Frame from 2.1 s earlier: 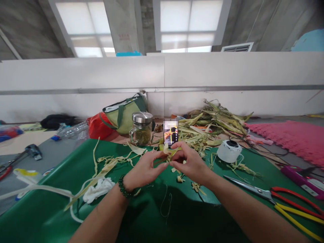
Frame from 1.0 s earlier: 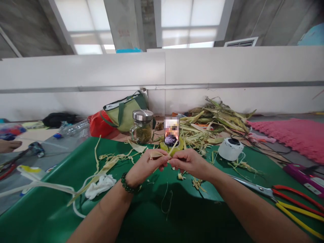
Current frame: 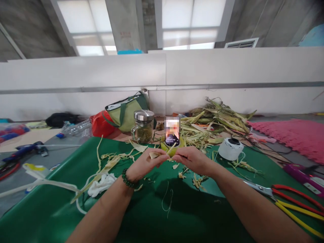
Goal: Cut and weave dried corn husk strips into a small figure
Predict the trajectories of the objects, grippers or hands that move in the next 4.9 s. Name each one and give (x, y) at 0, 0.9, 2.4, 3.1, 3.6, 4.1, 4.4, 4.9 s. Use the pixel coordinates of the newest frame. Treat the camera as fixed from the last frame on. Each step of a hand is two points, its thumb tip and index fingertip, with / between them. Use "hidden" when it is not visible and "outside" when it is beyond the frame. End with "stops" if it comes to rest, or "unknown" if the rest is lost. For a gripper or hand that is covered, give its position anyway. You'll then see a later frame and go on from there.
knotted pale corn husk strips: (169, 156) (171, 147) (169, 157) (170, 156) (168, 156) (167, 154) (170, 156) (172, 156)
left hand: (170, 155)/(168, 160) (165, 145)/(164, 138) (172, 152)/(173, 163) (176, 155)/(176, 158) (170, 147)/(170, 154) (172, 153)/(172, 158) (170, 156)/(174, 156) (178, 159)/(178, 161)
right hand: (172, 157)/(181, 164) (176, 145)/(182, 154) (177, 145)/(181, 157) (174, 151)/(173, 146) (170, 161)/(175, 157) (175, 157)/(176, 159) (174, 157)/(176, 160) (176, 160)/(180, 165)

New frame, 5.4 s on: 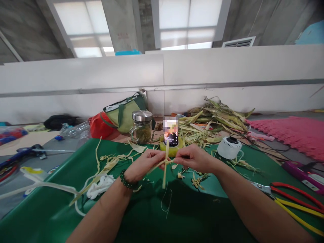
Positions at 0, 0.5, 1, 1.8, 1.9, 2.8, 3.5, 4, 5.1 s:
knotted pale corn husk strips: (167, 161) (169, 159) (169, 160) (167, 161) (167, 163) (173, 160) (170, 163) (173, 164) (167, 159)
left hand: (170, 153)/(171, 165) (172, 162)/(168, 172) (173, 159)/(170, 171) (177, 164)/(173, 172) (177, 167)/(174, 173) (171, 164)/(171, 163) (179, 164)/(179, 170) (180, 163)/(178, 165) (172, 157)/(173, 159)
right hand: (173, 160)/(181, 168) (174, 162)/(181, 168) (176, 157)/(182, 162) (172, 163)/(174, 166) (173, 164)/(178, 169) (172, 157)/(171, 156) (169, 151)/(173, 158) (166, 152)/(169, 159) (175, 151)/(176, 155)

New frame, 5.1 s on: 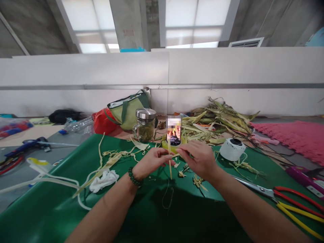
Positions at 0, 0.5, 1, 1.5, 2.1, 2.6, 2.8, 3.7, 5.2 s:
knotted pale corn husk strips: (170, 157) (168, 151) (170, 154) (169, 151) (166, 151) (169, 152) (168, 153) (168, 150) (171, 151)
left hand: (175, 155)/(176, 158) (174, 151)/(174, 151) (174, 151)/(179, 156) (176, 152)/(177, 144) (174, 145)/(177, 147) (175, 151)/(181, 154) (175, 152)/(180, 151) (176, 152)/(179, 149) (172, 151)/(169, 151)
right hand: (178, 149)/(179, 153) (173, 157)/(178, 159) (174, 157)/(173, 161) (175, 153)/(172, 155) (174, 156)/(168, 157) (177, 159)/(168, 155) (177, 160)/(167, 156) (166, 168)/(164, 170) (177, 159)/(177, 162)

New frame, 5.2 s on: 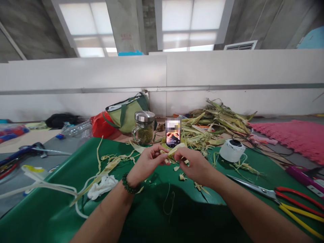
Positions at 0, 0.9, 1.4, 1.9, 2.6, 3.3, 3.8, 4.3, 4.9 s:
left hand: (172, 154)/(169, 154) (177, 156)/(180, 155) (179, 162)/(181, 166) (176, 156)/(175, 163) (174, 154)/(174, 157) (175, 159)/(169, 158) (177, 158)/(171, 158) (179, 158)/(171, 159) (176, 160)/(172, 162)
right hand: (177, 163)/(177, 165) (172, 159)/(174, 165) (171, 158)/(176, 161) (173, 164)/(173, 157) (179, 158)/(181, 165) (174, 158)/(172, 159) (175, 157)/(174, 158) (176, 158)/(172, 158) (176, 158)/(171, 157)

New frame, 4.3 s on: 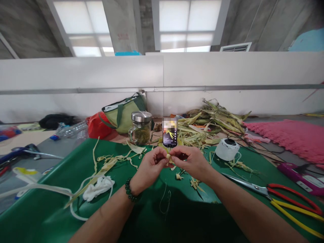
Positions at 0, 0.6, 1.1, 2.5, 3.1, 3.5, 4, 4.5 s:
knotted pale corn husk strips: (169, 157) (170, 156) (171, 159) (176, 166) (171, 157) (171, 154) stops
left hand: (174, 158)/(167, 158) (172, 160)/(168, 162) (170, 160)/(169, 163) (179, 172)/(178, 173) (174, 158)/(169, 156) (172, 156)/(168, 148) (171, 155)/(174, 153) (177, 159)/(175, 162)
right hand: (172, 158)/(168, 157) (172, 158)/(167, 156) (173, 158)/(169, 154) (174, 150)/(170, 152) (173, 147)/(176, 151) (173, 148)/(176, 157) (173, 150)/(171, 152) (173, 154)/(172, 142)

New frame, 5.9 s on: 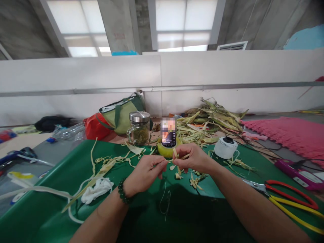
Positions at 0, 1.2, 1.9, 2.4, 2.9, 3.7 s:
left hand: (169, 161)/(165, 177) (170, 157)/(172, 159) (170, 151)/(173, 158) (173, 159)/(170, 164) (175, 162)/(173, 167) (173, 161)/(169, 173)
right hand: (172, 164)/(175, 162) (172, 153)/(170, 146) (170, 153)/(177, 167) (169, 160)/(180, 168) (170, 155)/(182, 164) (168, 159)/(169, 152)

